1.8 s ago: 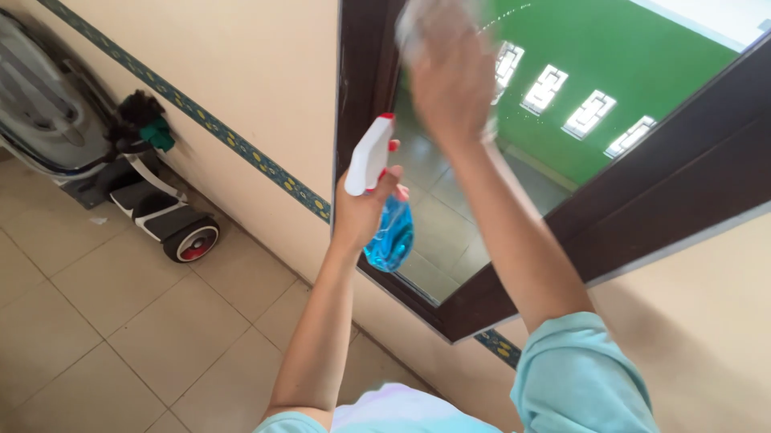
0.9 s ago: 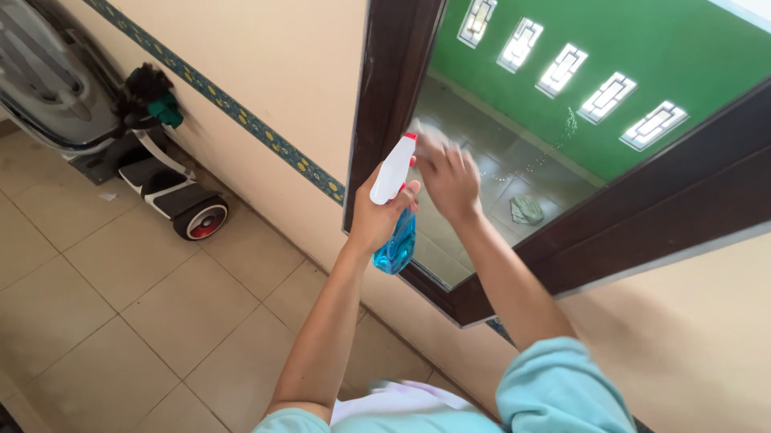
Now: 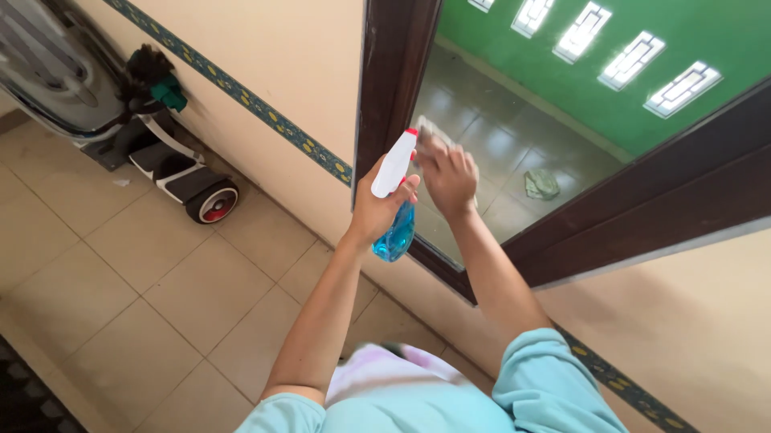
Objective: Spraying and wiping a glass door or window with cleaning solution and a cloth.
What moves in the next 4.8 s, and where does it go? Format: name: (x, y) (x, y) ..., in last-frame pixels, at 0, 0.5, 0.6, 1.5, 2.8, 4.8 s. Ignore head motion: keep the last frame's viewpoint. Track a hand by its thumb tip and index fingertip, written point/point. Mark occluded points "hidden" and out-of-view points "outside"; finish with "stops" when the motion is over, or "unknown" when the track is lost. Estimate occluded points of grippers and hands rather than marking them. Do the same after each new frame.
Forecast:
spray bottle of blue cleaner: (394, 200) (389, 203) (390, 204) (399, 204) (418, 189) (422, 153)
white cloth with blue print: (441, 147) (549, 152) (544, 137) (543, 92) (534, 91) outside
left hand: (417, 180)/(415, 155) (411, 186)/(411, 161) (411, 186)/(411, 162) (419, 186)/(414, 160) (438, 173)/(435, 145) (442, 127)/(445, 95)
right hand: (427, 160)/(423, 153) (536, 162)/(539, 151) (522, 148)/(526, 130) (518, 101)/(529, 89) (519, 102)/(512, 98) outside

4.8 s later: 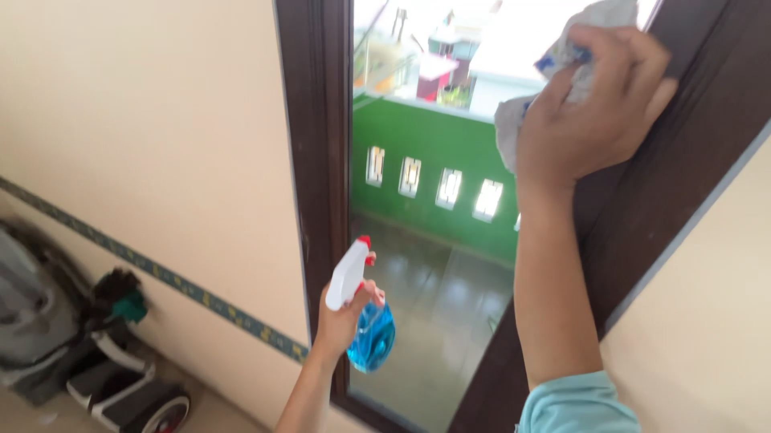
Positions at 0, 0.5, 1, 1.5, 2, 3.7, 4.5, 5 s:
spray bottle of blue cleaner: (361, 307) (349, 252) (349, 232) (357, 244) (348, 273) (375, 311) (387, 318) (376, 337)
white cloth with blue print: (566, 72) outside outside outside outside hidden (525, 137) (510, 240)
left hand: (374, 283)/(374, 258) (351, 217)/(351, 192) (351, 196)/(351, 171) (353, 213)/(362, 196) (350, 239)/(353, 217) (382, 278)/(387, 260) (396, 288)/(400, 265) (392, 321)/(390, 296)
right hand: (569, 68)/(572, 33) outside outside outside (378, 27)/(369, 15) unknown

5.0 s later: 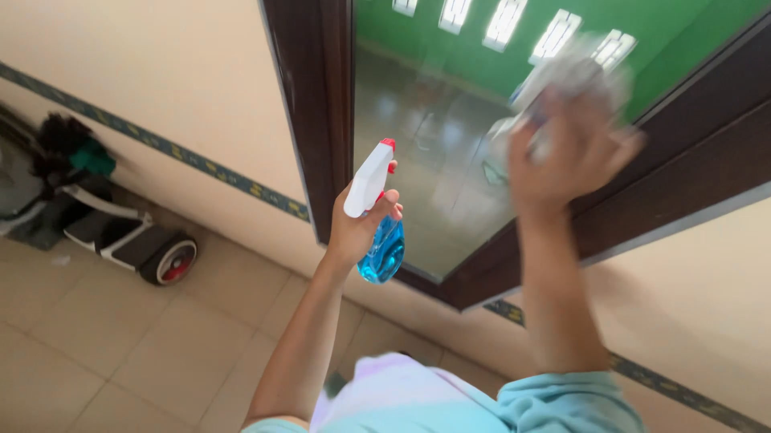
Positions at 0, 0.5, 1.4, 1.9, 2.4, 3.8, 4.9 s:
spray bottle of blue cleaner: (377, 214) (379, 261) (382, 288) (402, 285) (401, 285) (344, 300) (358, 296)
white cloth with blue print: (564, 94) (459, 209) (405, 207) (470, 231) (532, 134) (382, 207) (396, 215)
left hand: (396, 196)/(392, 167) (400, 246)/(396, 221) (398, 267)/(384, 242) (419, 266)/(405, 241) (419, 267)/(408, 238) (358, 283)/(348, 256) (375, 276)/(364, 253)
right hand: (538, 117)/(552, 92) (454, 217)/(454, 212) (392, 221)/(383, 216) (460, 243)/(454, 248) (524, 140)/(539, 118) (364, 217)/(361, 216) (387, 227)/(386, 229)

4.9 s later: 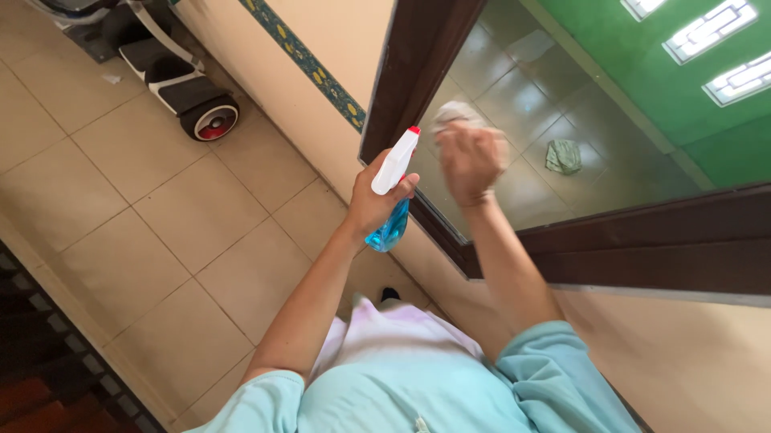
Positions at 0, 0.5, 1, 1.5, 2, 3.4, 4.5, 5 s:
spray bottle of blue cleaner: (392, 192) (404, 193) (409, 197) (420, 201) (422, 199) (392, 243) (356, 250) (340, 247)
white cloth with blue print: (463, 125) (485, 137) (560, 134) (482, 176) (575, 148) (459, 183) (405, 194) (400, 180)
left hand: (417, 179)/(413, 152) (435, 180)/(433, 155) (438, 185)/(438, 161) (449, 193)/(450, 168) (449, 192)/(451, 168) (412, 235)/(403, 218) (374, 241)/(362, 218) (357, 238)/(346, 216)
right hand: (447, 135)/(446, 136) (469, 150)/(468, 150) (531, 141)/(529, 143) (465, 183)/(461, 184) (553, 155)/(542, 162) (446, 197)/(443, 194) (392, 208)/(389, 204) (393, 194)/(383, 186)

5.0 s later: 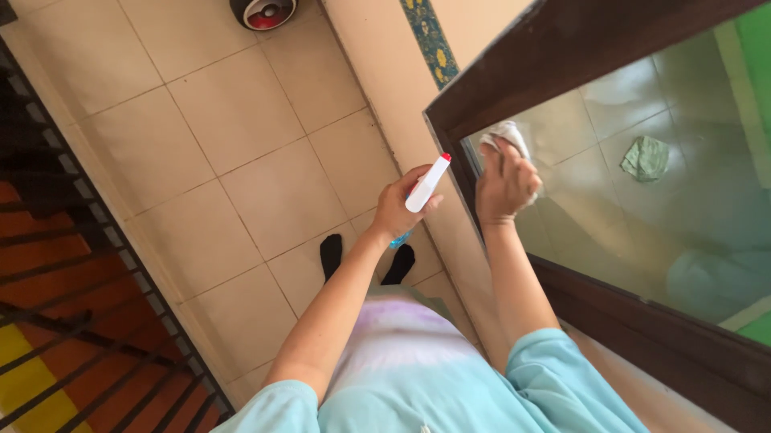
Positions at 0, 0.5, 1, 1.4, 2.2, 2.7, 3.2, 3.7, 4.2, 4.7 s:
spray bottle of blue cleaner: (418, 201) (420, 199) (428, 202) (414, 211) (423, 210) (424, 208) (425, 213) stops
white cloth with blue print: (508, 144) (486, 148) (515, 208) (496, 152) (510, 182) (503, 191) (488, 177) (490, 176) (487, 178) (483, 177)
left hand: (441, 198)/(434, 167) (443, 199)/(437, 168) (452, 205)/(449, 175) (438, 212)/(434, 182) (446, 213)/(445, 184) (447, 213)/(446, 183) (449, 218)/(449, 188) stops
right hand: (492, 157)/(485, 146) (471, 164)/(469, 145) (500, 212)/(496, 198) (478, 158)/(473, 139) (497, 185)/(494, 168) (484, 200)/(489, 176) (485, 181)/(503, 152) (484, 180)/(507, 150) (481, 182)/(506, 154) (481, 178)/(499, 156)

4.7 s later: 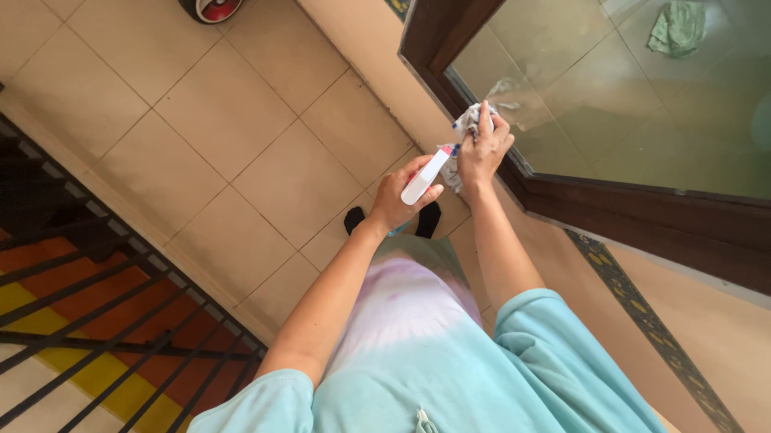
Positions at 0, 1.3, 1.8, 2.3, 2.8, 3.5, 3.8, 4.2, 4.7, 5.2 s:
spray bottle of blue cleaner: (417, 191) (414, 194) (415, 190) (410, 186) (410, 184) (417, 182) (418, 183) (415, 179) (407, 177) (445, 169)
white cloth with blue print: (475, 132) (468, 135) (483, 143) (461, 117) (463, 124) (478, 144) (478, 147) (549, 140) (499, 128) (623, 140)
left hand: (441, 190)/(435, 159) (440, 190)/(434, 161) (440, 189)/(434, 159) (437, 183)/(431, 155) (438, 182)/(432, 153) (442, 182)/(437, 153) (444, 180)/(438, 151) (439, 179)/(435, 149) (433, 176)/(428, 147) (471, 171)/(473, 140)
right hand: (473, 133)/(485, 105) (494, 114)/(489, 114) (492, 133)/(488, 130) (478, 91)/(468, 95) (476, 100)/(472, 103) (507, 127)/(497, 125) (508, 127)/(499, 127) (546, 148)/(552, 143) (472, 126)/(470, 122) (597, 146)/(604, 140)

